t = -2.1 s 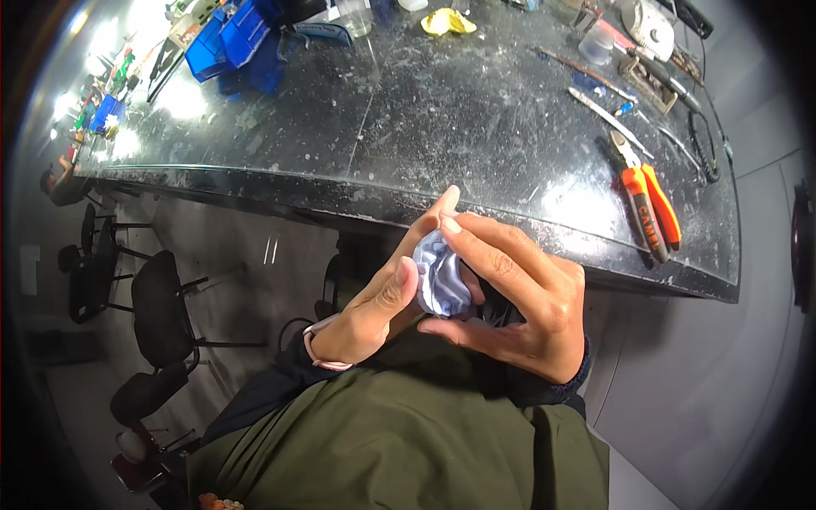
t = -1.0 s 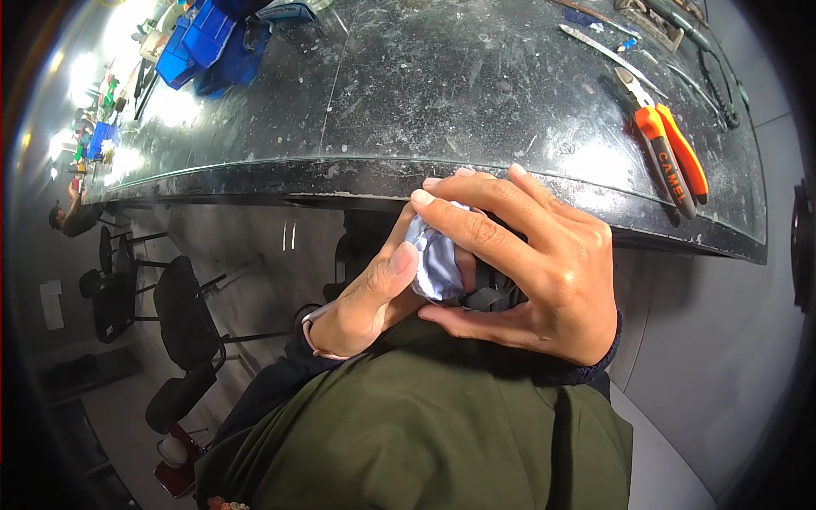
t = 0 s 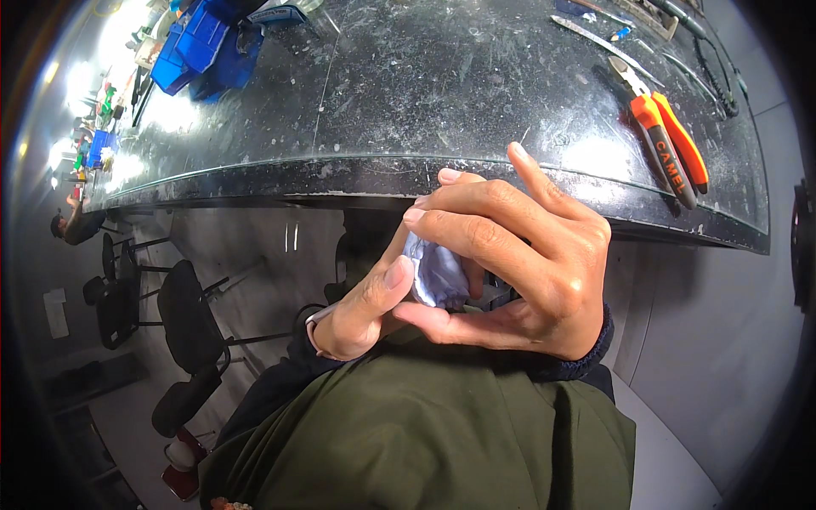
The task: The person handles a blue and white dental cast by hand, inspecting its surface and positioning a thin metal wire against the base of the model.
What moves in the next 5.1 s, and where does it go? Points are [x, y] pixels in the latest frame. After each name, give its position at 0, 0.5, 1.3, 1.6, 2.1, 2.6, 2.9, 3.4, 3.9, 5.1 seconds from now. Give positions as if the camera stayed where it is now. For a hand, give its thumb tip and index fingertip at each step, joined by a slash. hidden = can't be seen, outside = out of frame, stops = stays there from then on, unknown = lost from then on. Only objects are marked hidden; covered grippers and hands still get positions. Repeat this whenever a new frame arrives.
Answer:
blue and white dental cast: [436, 270] [442, 267] [446, 264] [442, 265] [418, 246] [402, 246] [404, 242] [395, 244] [391, 235] [398, 58]
thin metal wire: hidden hidden [417, 267] [415, 265] [381, 224] [372, 228] [368, 228] [354, 255] [348, 250] [540, 169]
left hand: [397, 259]/[461, 198] [398, 253]/[460, 191] [415, 264]/[465, 201] [400, 264]/[466, 198] [343, 257]/[444, 167] [323, 267]/[434, 166] [313, 273]/[430, 160] [318, 265]/[422, 162] [308, 255]/[409, 149] [447, 212]/[466, 173]
right hand: [420, 296]/[427, 217] [425, 294]/[432, 207] [417, 314]/[445, 200] [422, 299]/[445, 209] [383, 366]/[425, 310] [399, 318]/[412, 289] [405, 311]/[416, 286] [407, 318]/[415, 273] [409, 301]/[422, 279] [538, 210]/[555, 204]

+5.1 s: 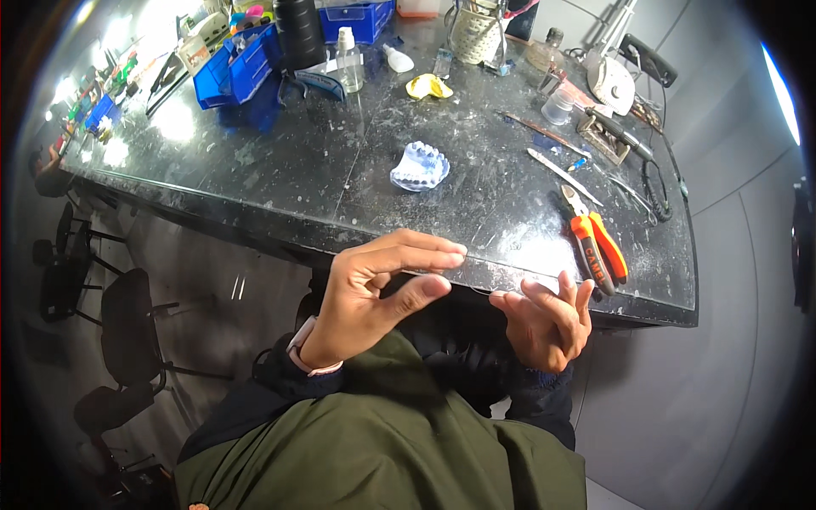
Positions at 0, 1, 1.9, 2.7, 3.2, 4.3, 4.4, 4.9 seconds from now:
blue and white dental cast: [420, 167] [420, 167] [420, 167] [420, 167] [420, 167] [423, 168] [424, 173] [408, 191]
thin metal wire: [500, 264] [452, 314] [452, 320] [439, 328] [451, 326] hidden hidden hidden
left hand: [444, 283]/[457, 261] [455, 331]/[456, 327] [433, 335]/[440, 338] [425, 330]/[429, 341] [439, 350]/[439, 345] [422, 193]/[417, 134] [425, 199]/[418, 137] [453, 216]/[402, 160]
right hand: [491, 293]/[506, 288] [467, 317]/[464, 329] [469, 331]/[466, 333] [474, 322]/[468, 320] [456, 356]/[485, 286] [599, 267]/[588, 213] [614, 258]/[590, 212] [597, 243]/[588, 208]

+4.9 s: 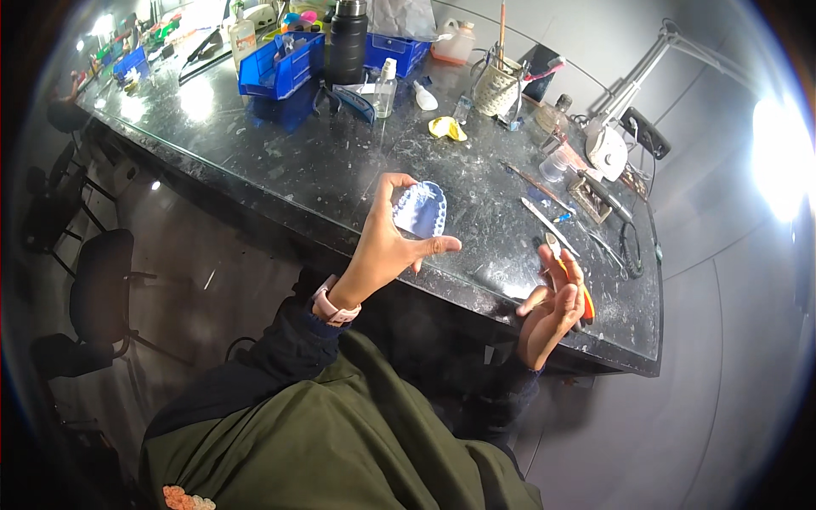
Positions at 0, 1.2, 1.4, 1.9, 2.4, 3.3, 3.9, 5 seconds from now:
blue and white dental cast: [420, 210] [419, 300] [415, 310] [412, 316] [417, 320] [414, 329] [602, 313] [509, 274]
thin metal wire: hidden [404, 291] [399, 302] [397, 314] [402, 331] [405, 332] hidden hidden
left hand: [454, 239]/[419, 184] [392, 265]/[437, 260] [396, 273]/[440, 271] [391, 291]/[436, 276] [400, 297]/[436, 281] [405, 305]/[439, 289] [584, 335]/[611, 315] [515, 275]/[520, 230]
right hand: [571, 279]/[567, 252] [401, 325]/[444, 266] [398, 333]/[437, 273] [398, 352]/[430, 281] [400, 365]/[436, 282] [402, 341]/[430, 297] [531, 368]/[624, 355] [534, 384]/[577, 341]

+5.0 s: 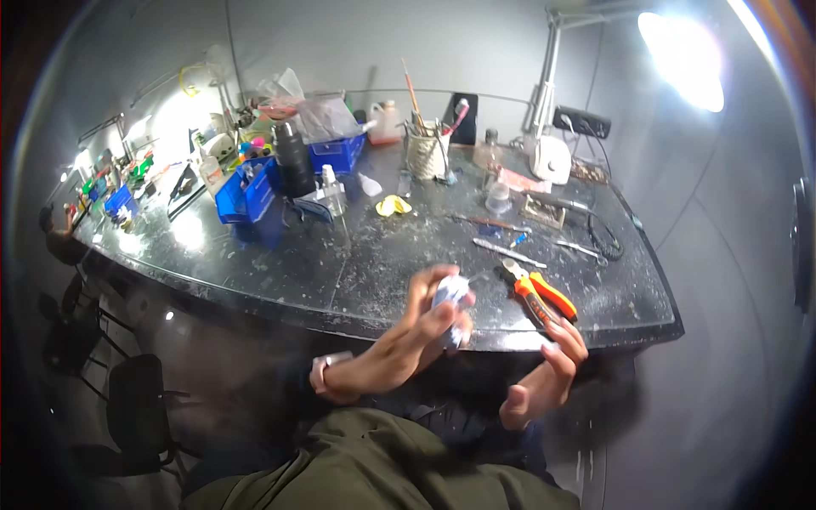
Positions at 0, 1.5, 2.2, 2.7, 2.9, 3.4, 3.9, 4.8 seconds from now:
blue and white dental cast: [450, 306] [413, 371] stops
left hand: [445, 304]/[454, 268] [391, 360]/[433, 344] [382, 343]/[437, 357] [392, 355]/[426, 334] [394, 362]/[432, 334] [393, 354]/[432, 339] [395, 357]/[431, 339] [394, 362]/[435, 344]
right hand: [507, 389]/[544, 341] [398, 379]/[426, 328] [400, 384]/[468, 290] [401, 387]/[471, 297] [402, 385]/[472, 295] [396, 375]/[465, 293] [400, 376]/[466, 296] [408, 384]/[471, 297]

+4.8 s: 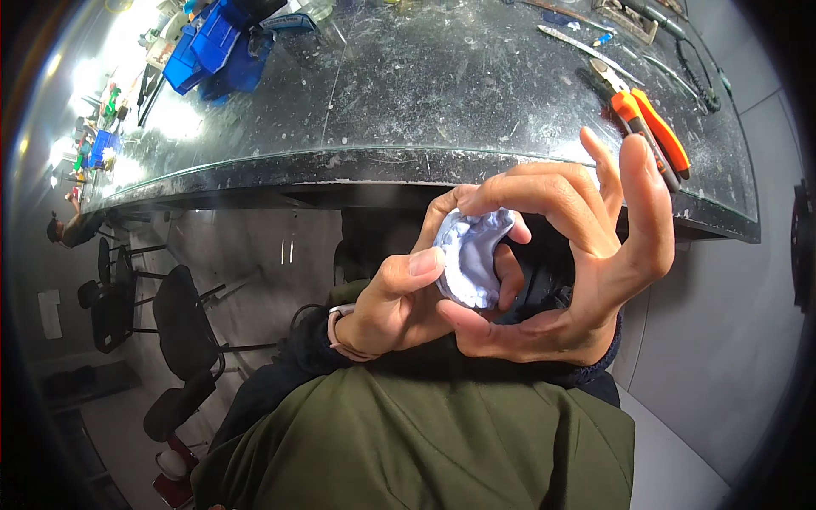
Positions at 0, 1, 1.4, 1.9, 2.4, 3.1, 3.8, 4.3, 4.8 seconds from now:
blue and white dental cast: [469, 258] [470, 258] [468, 258] [463, 261] [468, 261] [468, 263] [469, 262] [454, 249] [450, 247]
thin metal wire: [441, 249] [439, 248] [439, 248] [434, 252] [438, 251] [438, 252] [438, 252] [435, 218] [430, 216]
left hand: [423, 246]/[496, 192] [424, 247]/[497, 185] [421, 245]/[498, 187] [422, 248]/[493, 190] [375, 252]/[491, 221] [425, 249]/[491, 191] [424, 246]/[492, 193] [406, 248]/[464, 165] [391, 244]/[459, 165]
right hand: [454, 276]/[623, 108] [446, 291]/[635, 111] [472, 291]/[517, 152] [449, 282]/[618, 108] [431, 280]/[653, 105] [432, 285]/[655, 109] [445, 291]/[642, 111] [446, 315]/[591, 206] [442, 295]/[575, 213]

